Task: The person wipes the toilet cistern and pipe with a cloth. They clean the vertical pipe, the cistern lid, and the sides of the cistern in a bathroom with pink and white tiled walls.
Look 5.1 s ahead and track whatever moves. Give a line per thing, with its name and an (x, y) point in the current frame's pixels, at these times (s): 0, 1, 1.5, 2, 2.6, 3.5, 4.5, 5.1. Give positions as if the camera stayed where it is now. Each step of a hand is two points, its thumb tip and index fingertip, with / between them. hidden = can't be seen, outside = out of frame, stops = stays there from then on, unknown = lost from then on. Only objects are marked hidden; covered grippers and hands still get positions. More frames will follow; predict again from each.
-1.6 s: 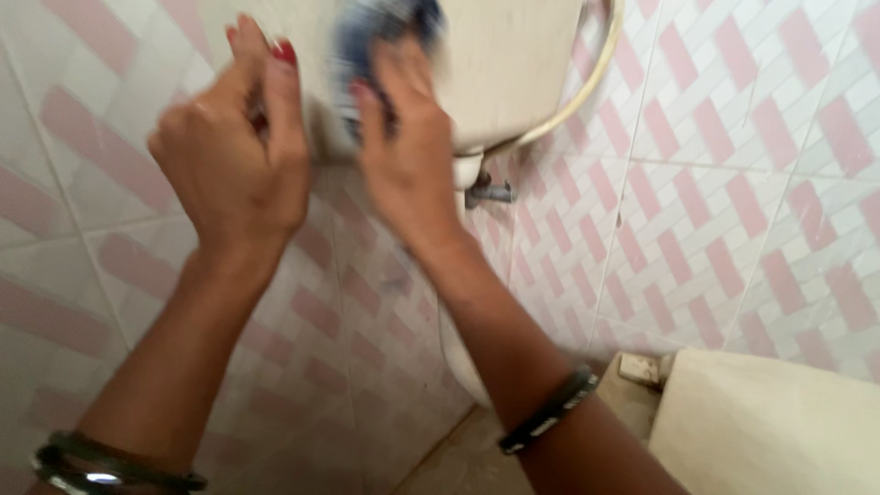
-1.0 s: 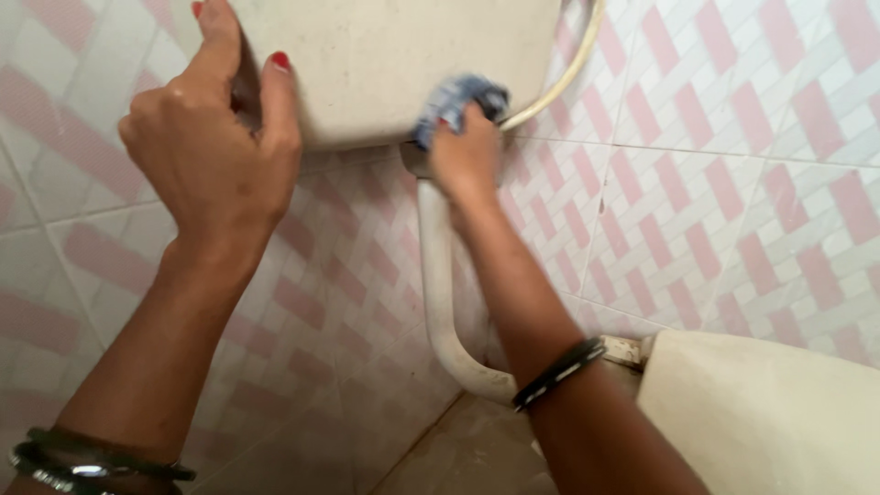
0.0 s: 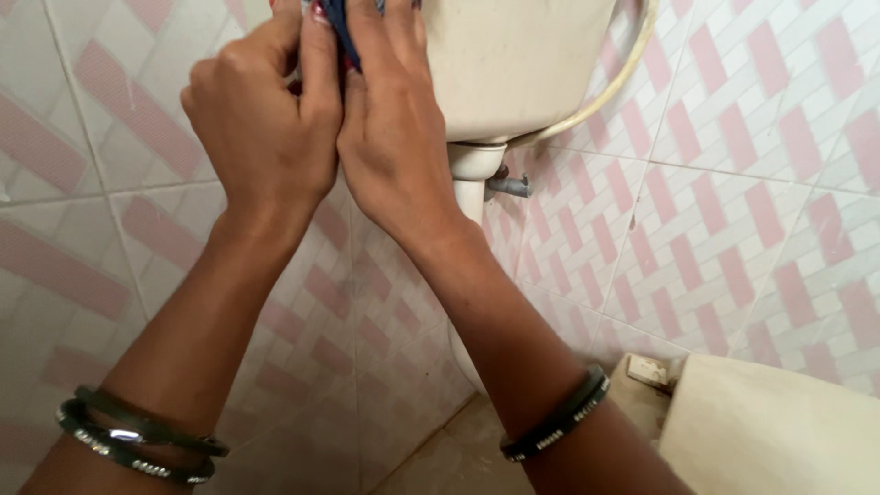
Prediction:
blue and white checked cloth: (344, 25) (481, 66) (376, 12) (490, 97) (491, 92) (468, 76) outside (430, 28)
left hand: (327, 17)/(327, 47) (349, 40)/(308, 8) (345, 13)/(326, 30) (355, 62)/outside (319, 78)/outside (329, 81)/outside (301, 62)/outside (308, 58)/outside
right hand: (368, 83)/(370, 11) (463, 102)/(484, 57) (371, 104)/(381, 41) (467, 122)/(493, 81) (479, 119)/(489, 71) (464, 116)/(465, 105) (405, 83)/(397, 19) (427, 84)/(425, 24)

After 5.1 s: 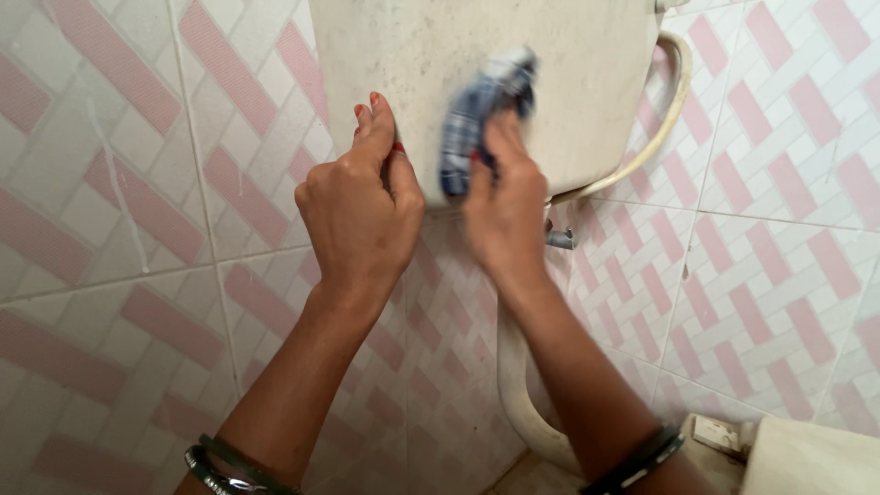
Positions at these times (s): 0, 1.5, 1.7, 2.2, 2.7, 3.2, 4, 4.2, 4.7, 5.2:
blue and white checked cloth: (484, 115) (474, 107) (472, 102) (492, 120) (541, 169) (458, 128) (509, 136) (540, 162) (498, 144) (425, 91)
left hand: (389, 152)/(380, 96) (379, 152)/(372, 96) (381, 156)/(376, 94) (381, 153)/(375, 98) (385, 166)/(375, 105) (385, 125)/(381, 139) (398, 159)/(376, 100) (396, 159)/(376, 100) (392, 161)/(384, 106) (377, 165)/(376, 106)
right hand: (482, 160)/(480, 112) (479, 159)/(477, 111) (485, 165)/(478, 113) (473, 149)/(490, 107) (532, 199)/(529, 174) (471, 185)/(458, 142) (503, 181)/(507, 141) (530, 188)/(537, 149) (488, 192)/(497, 159) (429, 180)/(429, 122)

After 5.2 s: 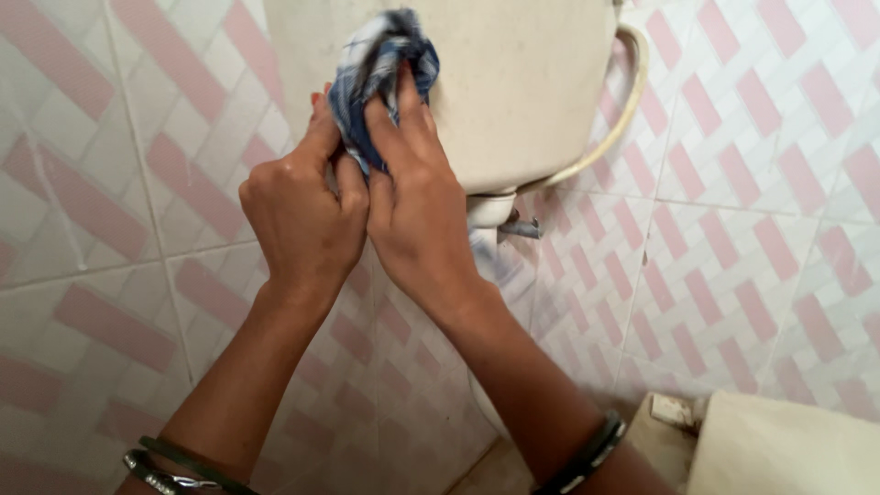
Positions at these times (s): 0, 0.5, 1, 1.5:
blue and white checked cloth: (382, 77) (504, 148) (468, 118) (427, 107)
right hand: (392, 168)/(388, 109) (491, 165)/(499, 141) (456, 163)/(469, 118) (409, 156)/(429, 115)

